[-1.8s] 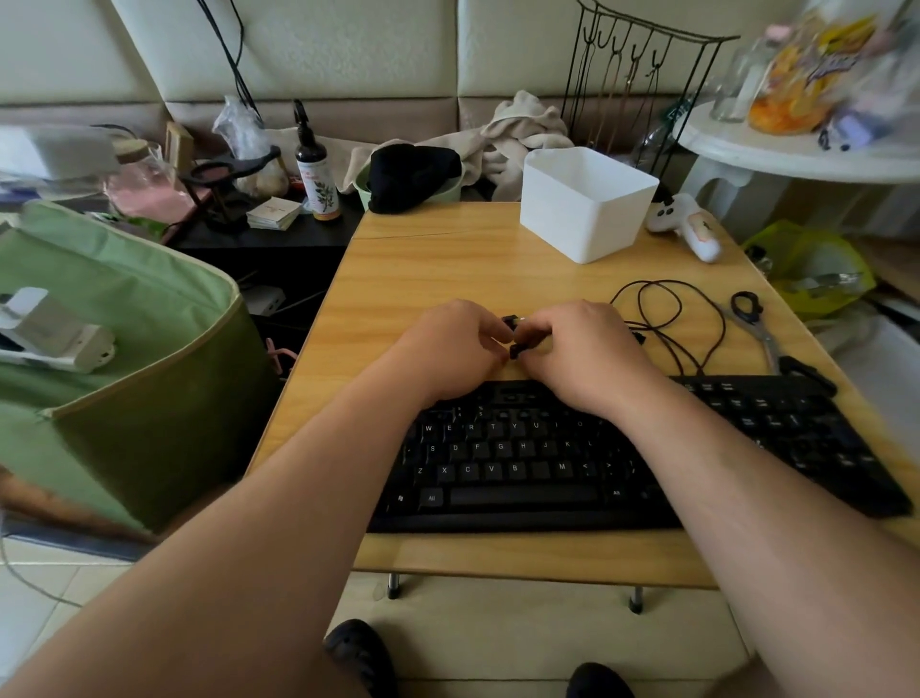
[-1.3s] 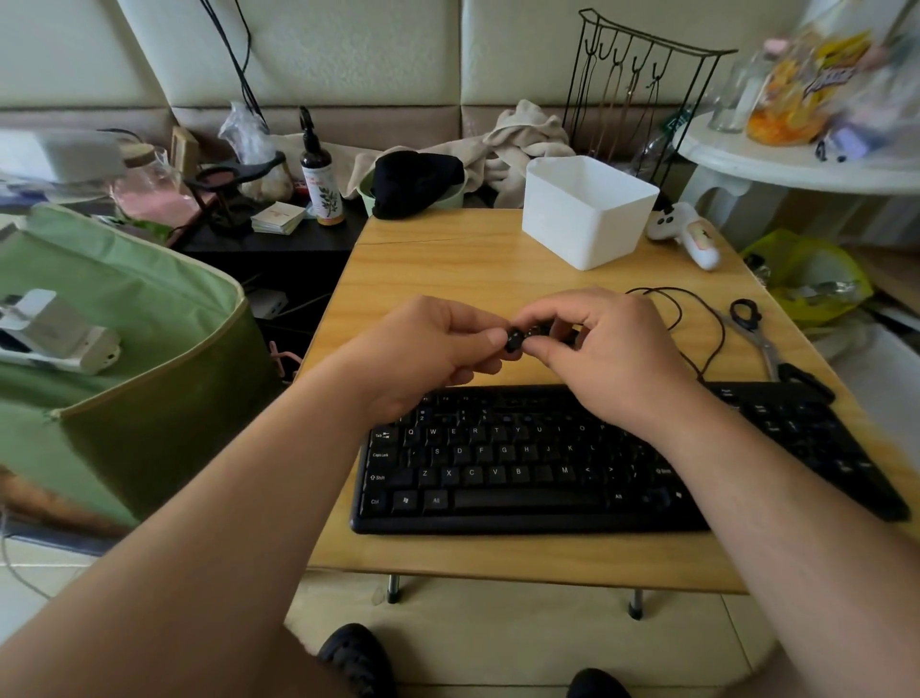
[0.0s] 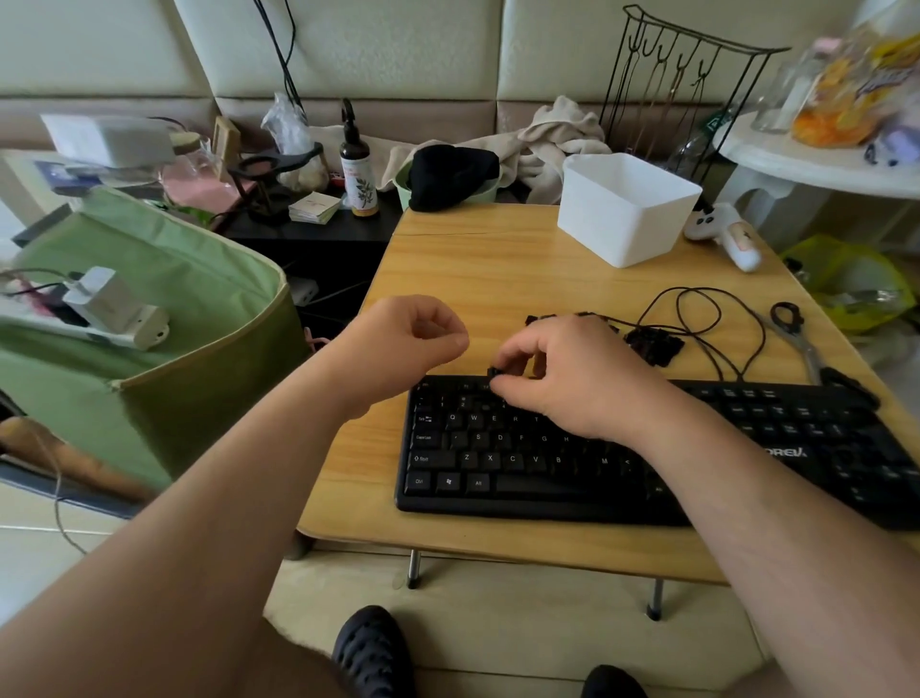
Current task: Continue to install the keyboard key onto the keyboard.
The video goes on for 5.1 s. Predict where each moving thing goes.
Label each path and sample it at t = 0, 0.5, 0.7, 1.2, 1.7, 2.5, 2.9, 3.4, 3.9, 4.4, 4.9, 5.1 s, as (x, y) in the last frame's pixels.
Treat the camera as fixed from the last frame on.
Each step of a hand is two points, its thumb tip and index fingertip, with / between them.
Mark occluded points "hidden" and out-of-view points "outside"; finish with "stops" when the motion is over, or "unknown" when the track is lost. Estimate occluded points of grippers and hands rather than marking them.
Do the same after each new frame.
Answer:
black keycap: (494, 374) (486, 393) (482, 396) (480, 402) hidden hidden hidden hidden hidden hidden hidden hidden
black keycap: (532, 321) (532, 321) (532, 321) (532, 321) (532, 321) (538, 323) (565, 303) (555, 305) (557, 297) (543, 321) (526, 379) (523, 380)
left hand: (465, 337)/(465, 338) (486, 394)/(475, 370) (485, 396)/(474, 368) (484, 403)/(479, 368) (501, 391)/(500, 365) (531, 313)/(539, 319) (556, 304)/(574, 313) (550, 293)/(568, 318) (541, 277)/(563, 319) (532, 302)/(540, 341) (510, 363)/(503, 370) (523, 373)/(509, 377)
right hand: (490, 379)/(492, 371) (480, 405)/(487, 400) (479, 404)/(488, 400) (494, 400)/(486, 408) (560, 352)/(557, 358) (578, 335)/(568, 317) (560, 321)/(563, 292) (564, 311)/(566, 298) (564, 298)/(559, 277) (545, 328)/(538, 320) (525, 383)/(524, 389) (523, 386)/(527, 390)

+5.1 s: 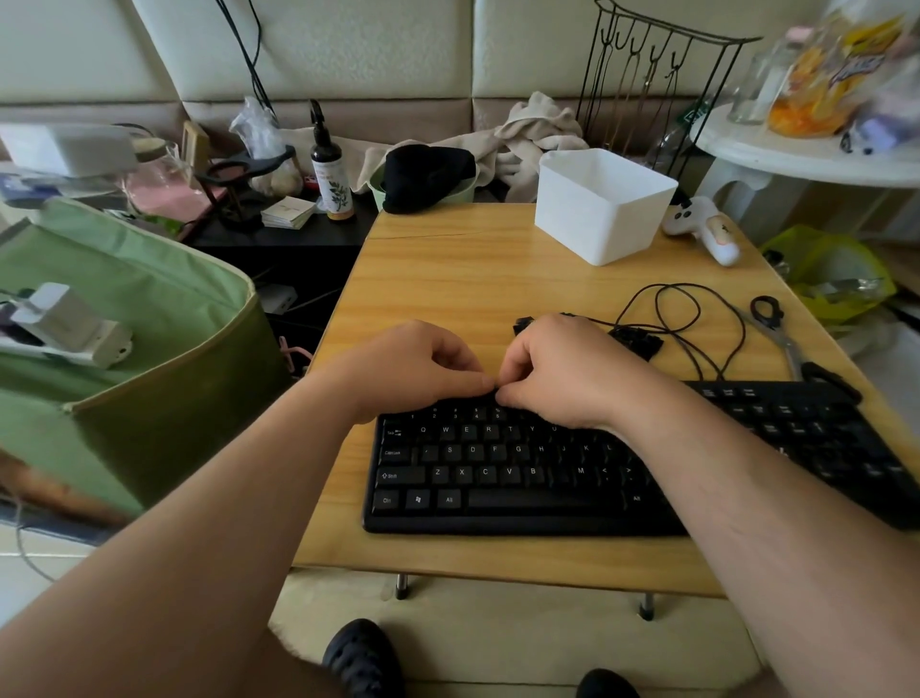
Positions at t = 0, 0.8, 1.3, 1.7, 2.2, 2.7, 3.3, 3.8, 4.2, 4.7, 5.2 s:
black keyboard: (637, 455) (637, 455) (637, 455) (637, 455) (637, 455) (637, 455) (637, 455) (637, 455) (637, 455) (627, 455) (610, 439)
left hand: (496, 380)/(482, 384) (495, 392)/(489, 385) (495, 391)/(491, 384) (492, 393)/(490, 384) (463, 378)/(479, 372) (497, 392)/(490, 387) (501, 395)/(494, 382) (492, 398)/(494, 383) (490, 397)/(492, 381) (520, 387)/(531, 373) (551, 381)/(565, 359)
right hand: (497, 393)/(500, 398) (496, 407)/(497, 398) (501, 399)/(497, 392) (496, 391)/(493, 390) (501, 394)/(497, 392) (508, 393)/(499, 395) (510, 387)/(502, 395) (507, 381)/(497, 391) (506, 390)/(505, 389) (615, 341)/(614, 343) (609, 339)/(594, 323)

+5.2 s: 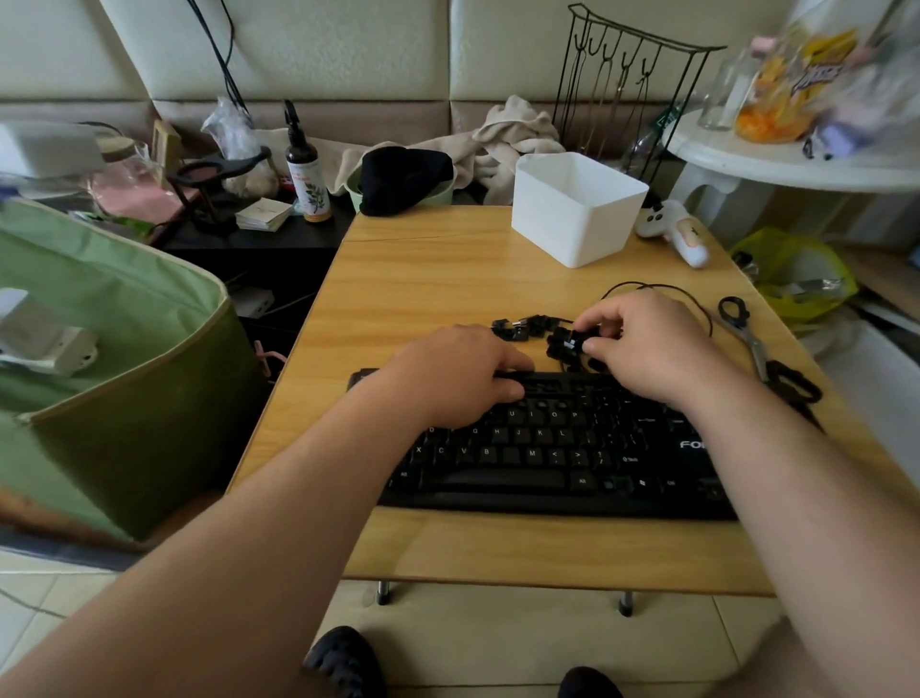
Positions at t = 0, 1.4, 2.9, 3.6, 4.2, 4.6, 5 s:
black keycap: hidden (480, 356) (507, 328) (580, 339) (818, 405) (796, 405) (792, 400)
left hand: (524, 383)/(539, 361) (455, 343)/(479, 321) (488, 331)/(509, 326) (571, 347)/(573, 342) (761, 386)/(778, 382) (801, 395)/(788, 402) (793, 391)/(784, 394)
right hand: (581, 340)/(567, 325) (535, 330)/(509, 312) (502, 343)/(492, 312) (583, 353)/(573, 333) (813, 417)/(805, 398) (795, 417)/(791, 399) (787, 403)/(788, 401)

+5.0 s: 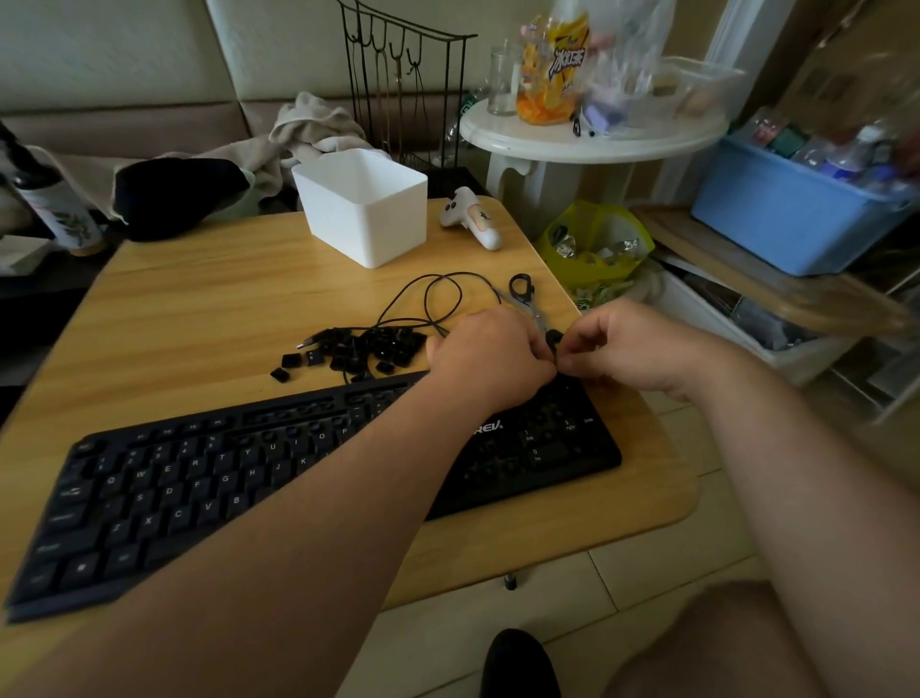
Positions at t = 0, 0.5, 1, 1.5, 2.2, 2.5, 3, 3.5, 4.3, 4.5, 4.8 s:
left hand: (553, 358)/(549, 362) (547, 360)/(532, 358) (563, 357)/(547, 364) (551, 372)/(544, 360) (547, 370)/(542, 363) (547, 370)/(541, 361) (556, 366)/(544, 355) (556, 364)/(539, 360) (540, 363)/(546, 369) (520, 363)/(552, 362) (500, 372)/(549, 357)
right hand: (556, 369)/(554, 367) (561, 354)/(539, 358) (548, 367)/(561, 356) (554, 371)/(550, 368) (559, 369)/(552, 366) (556, 364)/(552, 363) (567, 362)/(546, 367) (568, 368)/(548, 369) (555, 374)/(535, 357) (554, 370)/(536, 356) (566, 370)/(549, 361)

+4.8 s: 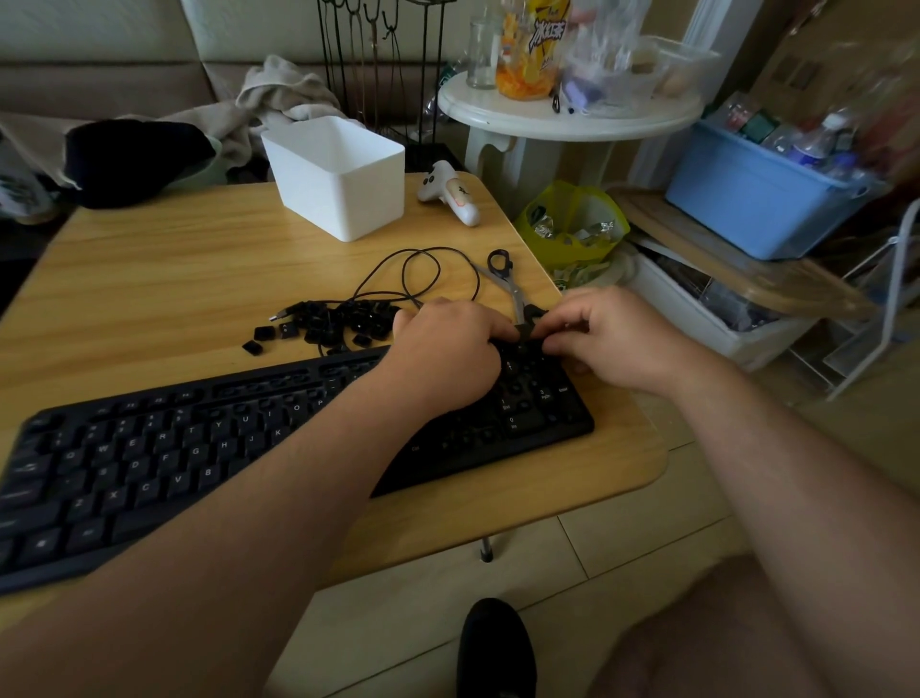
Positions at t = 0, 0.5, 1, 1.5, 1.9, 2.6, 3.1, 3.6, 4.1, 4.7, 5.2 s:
black keycap: (252, 347) (252, 347) (252, 347) (252, 347) (252, 347) (278, 315) (240, 306) (193, 304) (243, 374) (237, 385) (237, 390)
left hand: (478, 344)/(526, 330) (452, 349)/(506, 331) (445, 354)/(501, 329) (431, 329)/(485, 323) (244, 325)/(247, 307) (247, 320)/(281, 290) (196, 322)/(224, 273) (126, 306)/(142, 274) (158, 336)/(164, 328) (204, 371)/(210, 375) (213, 384)/(213, 378)
right hand: (543, 343)/(526, 334) (534, 348)/(523, 344) (535, 346)/(528, 349) (531, 341)/(536, 330) (460, 320)/(469, 322) (272, 329)/(242, 286) (232, 312)/(217, 293) (163, 311)/(151, 300) (219, 380)/(224, 375) (215, 391)/(214, 382) (223, 399)/(216, 389)

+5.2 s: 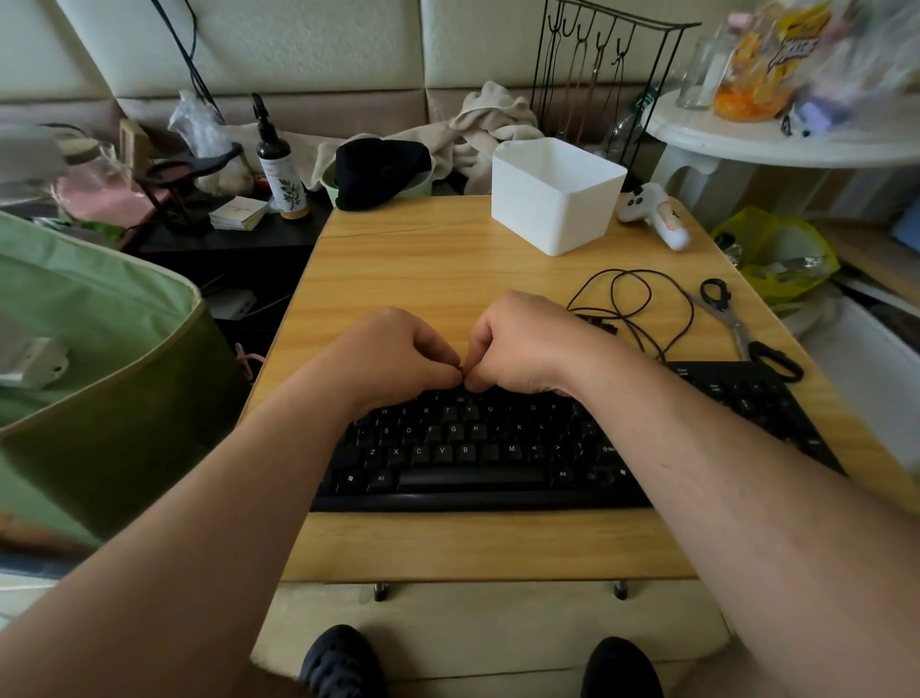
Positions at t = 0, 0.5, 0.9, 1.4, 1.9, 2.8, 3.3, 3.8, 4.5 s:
black keycap: (492, 333) (492, 333) (499, 321) (510, 300) (522, 304) (726, 418) (696, 471) (685, 468) (733, 369)
left hand: (460, 373)/(459, 367) (489, 328)/(490, 312) (501, 310)/(497, 319) (491, 301)/(516, 316) (498, 307)/(520, 317) (714, 418)/(723, 412) (643, 414)/(660, 396) (650, 426)/(666, 409) (702, 368)/(721, 374)
right hand: (468, 387)/(468, 378) (567, 303)/(563, 304) (540, 307)/(533, 291) (502, 324)/(496, 290) (528, 315)/(516, 291) (729, 437)/(706, 394) (693, 477)/(667, 447) (681, 473)/(662, 449) (723, 393)/(736, 329)

